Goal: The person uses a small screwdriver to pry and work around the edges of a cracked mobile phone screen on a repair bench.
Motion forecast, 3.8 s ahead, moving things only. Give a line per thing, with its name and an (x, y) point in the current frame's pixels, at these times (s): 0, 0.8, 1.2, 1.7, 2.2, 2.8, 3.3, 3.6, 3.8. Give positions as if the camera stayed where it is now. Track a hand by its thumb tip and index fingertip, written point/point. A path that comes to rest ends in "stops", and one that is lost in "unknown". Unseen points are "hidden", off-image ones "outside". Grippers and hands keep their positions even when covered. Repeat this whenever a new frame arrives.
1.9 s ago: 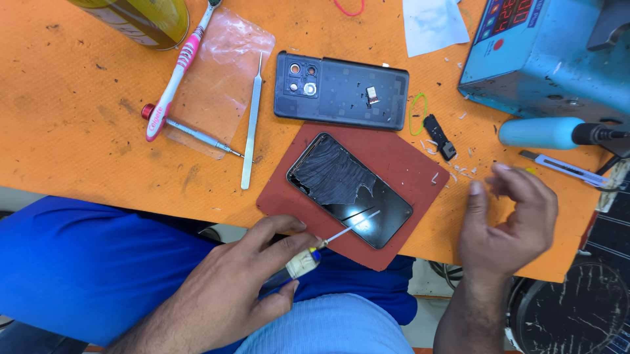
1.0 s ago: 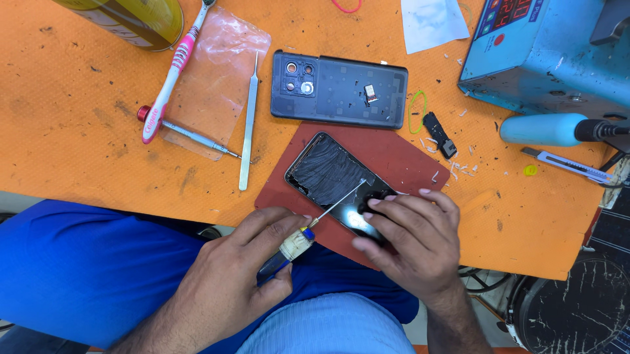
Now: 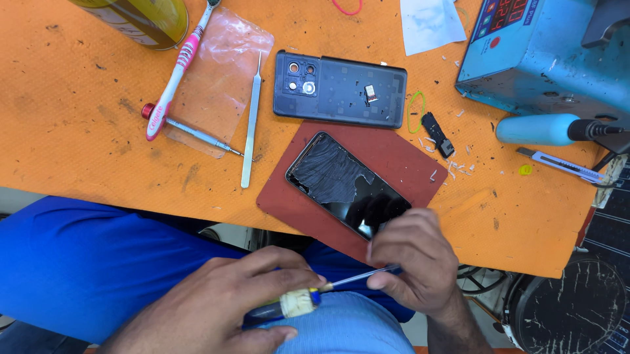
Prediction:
blue and yellow electric screwdriver tool: (298, 302) (307, 295) (305, 251) (306, 243) (302, 244) (291, 255) (290, 290) (306, 294) (316, 291)
left hand: (282, 344)/(318, 287) (294, 327)/(327, 279) (295, 283)/(315, 225) (293, 278)/(313, 216) (293, 279)/(310, 217) (280, 291)/(298, 227) (272, 332)/(306, 270) (298, 335)/(323, 277) (303, 331)/(331, 268)
right hand: (361, 283)/(376, 255) (525, 211)/(490, 229) (449, 188)/(472, 184) (364, 218)/(367, 212) (357, 224)/(367, 211) (345, 233)/(393, 198) (352, 276)/(390, 213) (387, 250)/(395, 253) (408, 235)/(409, 246)

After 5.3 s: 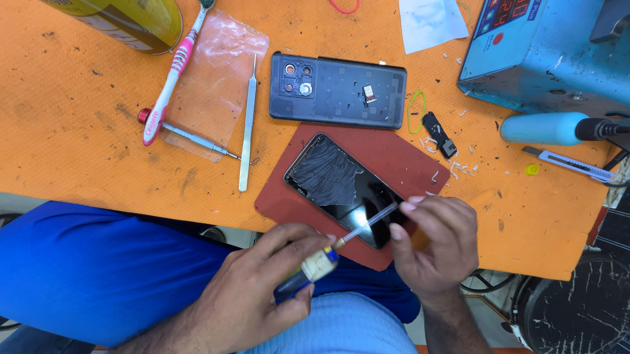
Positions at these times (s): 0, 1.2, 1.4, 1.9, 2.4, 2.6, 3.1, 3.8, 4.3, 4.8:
blue and yellow electric screwdriver tool: (318, 265) (303, 244) (302, 242) (304, 252) (302, 293) (304, 290) (320, 300) (331, 293) (319, 275) (330, 280)
left hand: (304, 295)/(327, 240) (296, 275)/(307, 216) (297, 272)/(306, 214) (298, 284)/(308, 224) (286, 332)/(310, 266) (286, 330)/(313, 267) (307, 338)/(334, 279) (316, 331)/(341, 269) (318, 311)/(328, 251) (330, 316)/(339, 255)
right hand: (388, 221)/(405, 209) (383, 210)/(385, 206) (357, 219)/(358, 208) (360, 220)/(366, 211) (358, 221)/(378, 220) (356, 256)/(392, 224) (407, 247)/(415, 253) (438, 226)/(434, 234) (452, 213)/(439, 190) (433, 212)/(406, 218)

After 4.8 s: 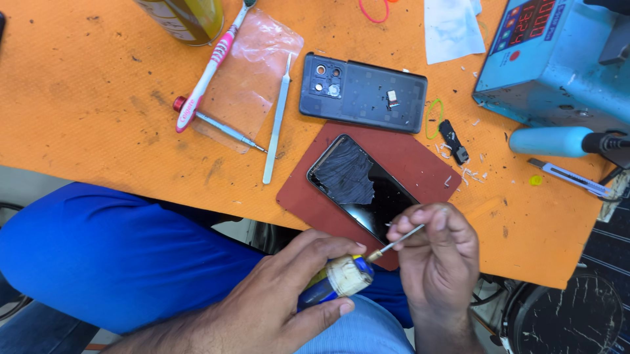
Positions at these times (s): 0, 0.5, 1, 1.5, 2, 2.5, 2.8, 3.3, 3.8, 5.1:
blue and yellow electric screwdriver tool: (346, 275) (340, 281) (323, 247) (349, 236) (368, 227) (320, 253) (319, 251) (290, 262) (339, 272) (318, 266)
cracked black phone screen: (366, 191) (366, 191) (366, 191) (385, 198) (404, 201) (400, 203) stops
left hand: (345, 310)/(356, 252) (336, 316)/(350, 254) (316, 280)/(327, 218) (335, 270)/(358, 207) (356, 258)/(378, 202) (300, 277)/(331, 229) (300, 278)/(329, 228) (271, 288)/(302, 238) (329, 299)/(356, 253) (312, 289)/(337, 246)
right hand: (446, 217)/(420, 222) (593, 194)/(549, 199) (417, 204)/(424, 186) (411, 231)/(427, 216) (398, 245)/(408, 237) (389, 229)/(395, 222) (391, 231)/(394, 225) (402, 234)/(411, 226) (433, 235)/(430, 240) (536, 213)/(537, 219)

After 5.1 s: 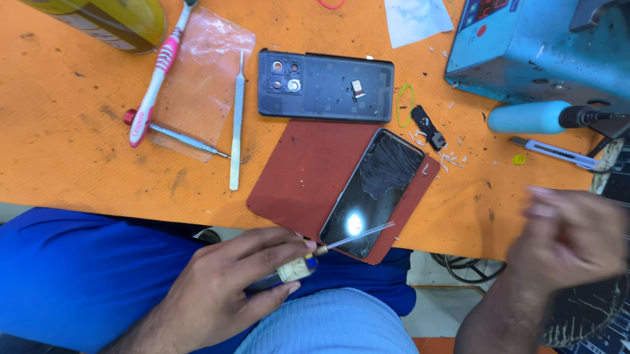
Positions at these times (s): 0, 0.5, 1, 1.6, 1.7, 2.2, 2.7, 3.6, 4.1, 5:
blue and yellow electric screwdriver tool: (294, 268) (299, 257) (309, 260) (323, 280) (312, 292) (306, 249) (294, 243) (288, 276) (307, 284) (303, 242)
left hand: (291, 291)/(311, 246) (301, 285)/(309, 234) (309, 288)/(322, 246) (310, 308)/(332, 269) (298, 317)/(326, 283) (286, 276)/(313, 229) (276, 271)/(303, 220) (276, 304)/(301, 260) (292, 317)/(321, 271) (289, 271)/(308, 222)
right hand: (519, 191)/(522, 197) (402, 247)/(406, 238) (398, 232)/(388, 211) (419, 251)/(434, 247) (490, 233)/(486, 232) (437, 179)/(446, 164) (369, 212)/(382, 185) (371, 249)/(366, 229) (393, 244)/(404, 239) (381, 205)/(393, 184)

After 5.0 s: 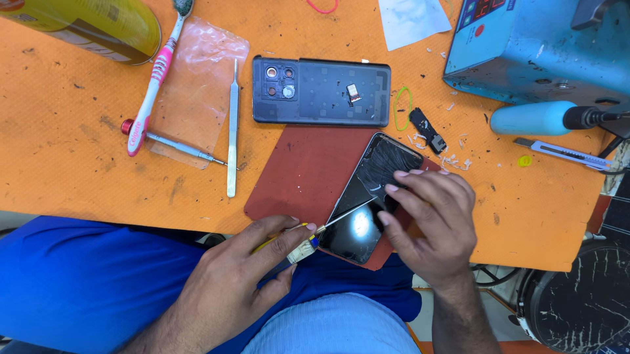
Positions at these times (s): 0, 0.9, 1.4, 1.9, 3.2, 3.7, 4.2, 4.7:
blue and yellow electric screwdriver tool: (302, 248) (296, 278) (307, 287) (302, 255) (302, 280) (306, 249) (298, 243) (252, 246)
left hand: (289, 277)/(307, 228) (281, 309)/(304, 270) (294, 317)/(316, 269) (284, 285)/(304, 234) (284, 304)/(311, 261) (287, 281)/(310, 231) (286, 274)/(300, 224) (239, 274)/(253, 227)
right hand: (381, 210)/(392, 189) (363, 246)/(356, 236) (388, 242)/(398, 243) (475, 184)/(475, 184) (377, 238)/(372, 232) (379, 218)/(407, 192) (370, 219)/(394, 186) (369, 218)/(395, 184)

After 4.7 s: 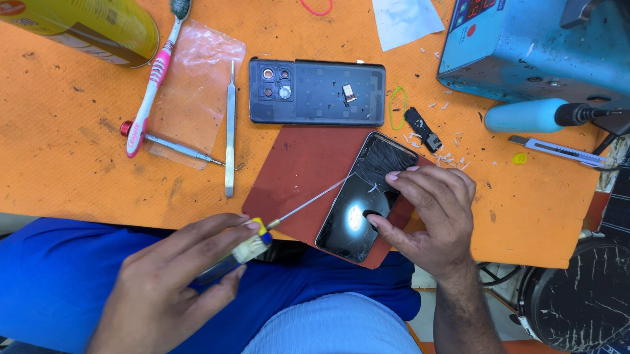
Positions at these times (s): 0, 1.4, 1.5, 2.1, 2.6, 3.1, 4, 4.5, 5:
blue and yellow electric screwdriver tool: (250, 246) (293, 258) (297, 252) (298, 234) (238, 243) (293, 275) (283, 256) (294, 234) (257, 241)
left hand: (238, 274)/(251, 227) (275, 285)/(292, 242) (281, 276)/(299, 234) (285, 259)/(301, 221) (225, 273)/(233, 224) (279, 304)/(300, 257) (269, 283)/(292, 230) (284, 262)/(299, 214) (249, 270)/(257, 218)
right hand: (367, 217)/(392, 182) (482, 184)/(482, 181) (467, 181)/(473, 175) (372, 211)/(395, 179) (372, 210)/(395, 179) (370, 235)/(367, 228) (452, 180)/(454, 179) (376, 201)/(387, 185) (371, 203)/(384, 182)

